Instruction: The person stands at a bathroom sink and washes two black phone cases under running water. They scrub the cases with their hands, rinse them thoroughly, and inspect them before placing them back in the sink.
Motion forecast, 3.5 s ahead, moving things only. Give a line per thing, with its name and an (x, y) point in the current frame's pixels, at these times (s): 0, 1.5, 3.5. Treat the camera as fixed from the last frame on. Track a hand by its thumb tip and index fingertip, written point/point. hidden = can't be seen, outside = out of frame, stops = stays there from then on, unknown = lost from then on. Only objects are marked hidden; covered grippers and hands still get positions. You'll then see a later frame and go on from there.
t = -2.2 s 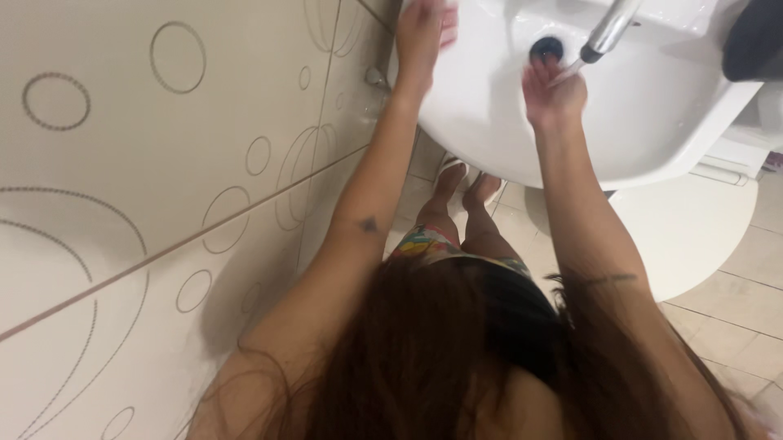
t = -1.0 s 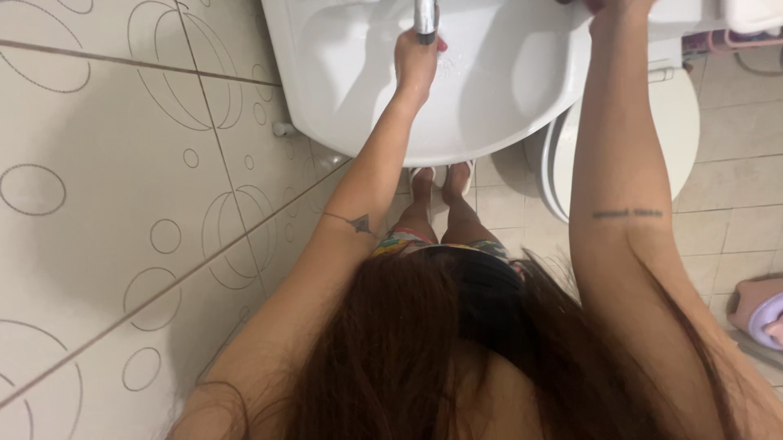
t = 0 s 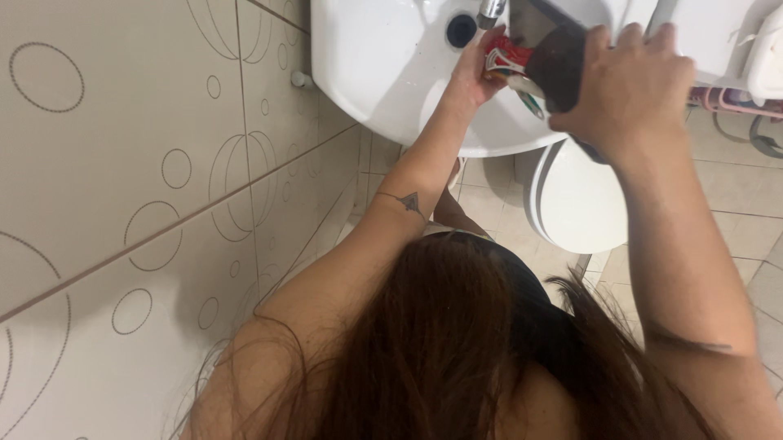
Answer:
smoky translucent toothbrush holder body: (548, 43) (607, 93) outside
black perforated holder cover: (590, 110) (631, 166) (750, 148)
red toothpaste tube: (510, 56) (499, 61) (685, 80)
white toothpaste tube: (526, 88) (578, 66) hidden
teal toothbrush: (531, 104) hidden (682, 7)
black and white toothbrush: hidden (509, 27) (764, 55)
left hand: (494, 22)/(509, 24) (466, 11)/(468, 15) (643, 30)/(649, 5)
right hand: (557, 127)/(613, 44) (608, 174)/(670, 131) outside

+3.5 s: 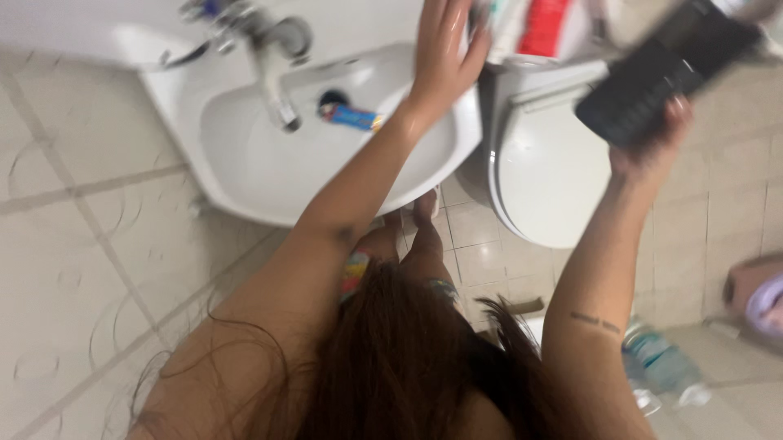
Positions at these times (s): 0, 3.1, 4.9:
smoky translucent toothbrush holder body: (688, 55) (534, 82) (489, 178)
black perforated holder cover: (630, 104) (547, 113) (513, 263)
teal toothbrush: (492, 15) (517, 135) (517, 135)
right hand: (675, 100)/(673, 77) (548, 145)/(566, 82) (512, 273)/(527, 218)

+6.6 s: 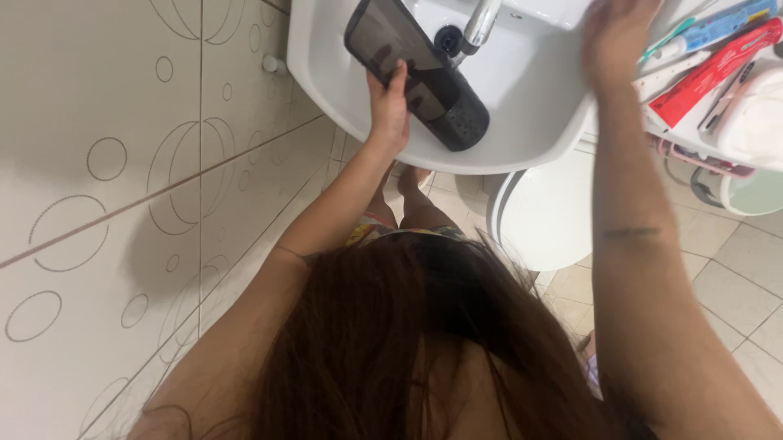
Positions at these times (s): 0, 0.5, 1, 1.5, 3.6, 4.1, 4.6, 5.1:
smoky translucent toothbrush holder body: (401, 59) (401, 50) (403, 28) (413, 24) (438, 44) (443, 45) (455, 59) (455, 63)
black perforated holder cover: (455, 112) (461, 90) (452, 53) (454, 52) (485, 87) (467, 87) (466, 95) (465, 99)
left hand: (402, 64)/(383, 50) (407, 62)/(391, 50) (426, 43)/(401, 11) (427, 53)/(430, 45) unknown
right hand: (608, 15)/(616, 5) (587, 33)/(593, 10) (471, 23)/outside (451, 44)/(466, 4) (475, 61)/(481, 50) (458, 53)/(464, 30) (454, 97)/(470, 74) (454, 104)/(466, 88)

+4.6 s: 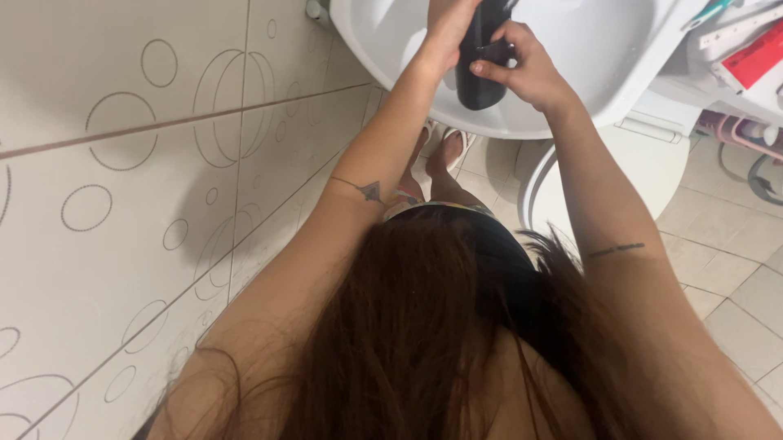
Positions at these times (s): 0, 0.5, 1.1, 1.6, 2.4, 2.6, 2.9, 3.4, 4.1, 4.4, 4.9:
smoky translucent toothbrush holder body: (477, 34) (476, 38) (474, 33) (476, 6) (463, 23) (459, 34) (444, 35) (380, 52) (400, 45) (411, 36) (413, 31)
black perforated holder cover: (485, 73) (489, 75) (492, 71) (517, 47) (566, 57) (574, 62) (551, 98) (477, 70) stops
left hand: outside (484, 2)/(483, 10) outside outside (478, 10)/outside (457, 10)/outside (433, 15)/outside (377, 67)/(376, 35) (394, 62)/(399, 27) (403, 64)/(409, 24) (408, 44)/(407, 16)
right hand: (474, 71)/(491, 49) (473, 79)/(486, 63) (471, 73)/(500, 23) (480, 55)/(497, 30) (537, 45)/(572, 33) (557, 43)/(568, 33) (517, 96)/(512, 65) (448, 65)/(477, 27) (470, 59)/(473, 48) (466, 51)/(492, 8) (477, 40)/(489, 25)

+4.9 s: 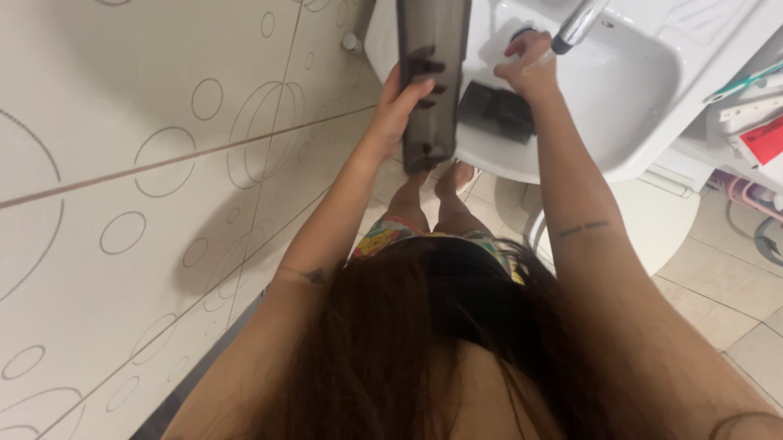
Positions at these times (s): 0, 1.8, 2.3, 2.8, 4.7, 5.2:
smoky translucent toothbrush holder body: (432, 71) (523, 113) (523, 81) (498, 83) (423, 74) (420, 77)
left hand: (427, 84)/(428, 54) (468, 51)/(459, 34) (446, 75)/(454, 57) (411, 60)/(419, 57) (364, 56)/(361, 64) (362, 51)/(360, 61)
right hand: (500, 68)/(514, 54) (544, 111)/(559, 115) (516, 64)/(538, 53) (475, 74)/(514, 41) (499, 30)/(506, 40) (493, 64)/(496, 54)

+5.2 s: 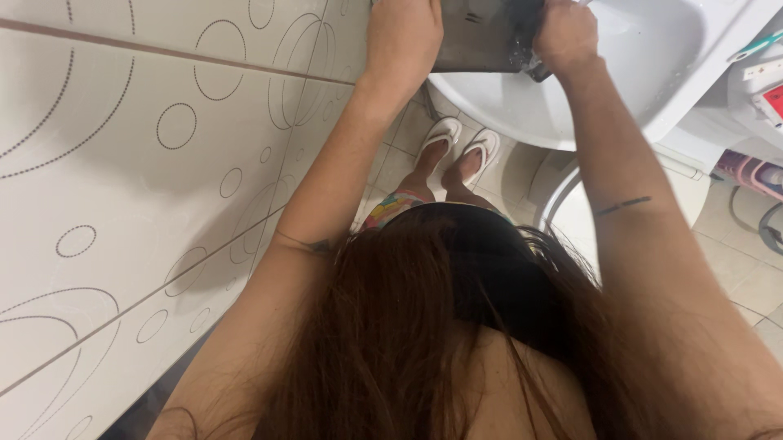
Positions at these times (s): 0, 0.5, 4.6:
smoky translucent toothbrush holder body: (477, 34) (486, 49) (477, 26)
left hand: outside/(430, 5) (433, 1)/(427, 11) outside/(407, 12)
right hand: (544, 28)/(547, 18) (558, 39)/(549, 29) (566, 8)/(564, 7)

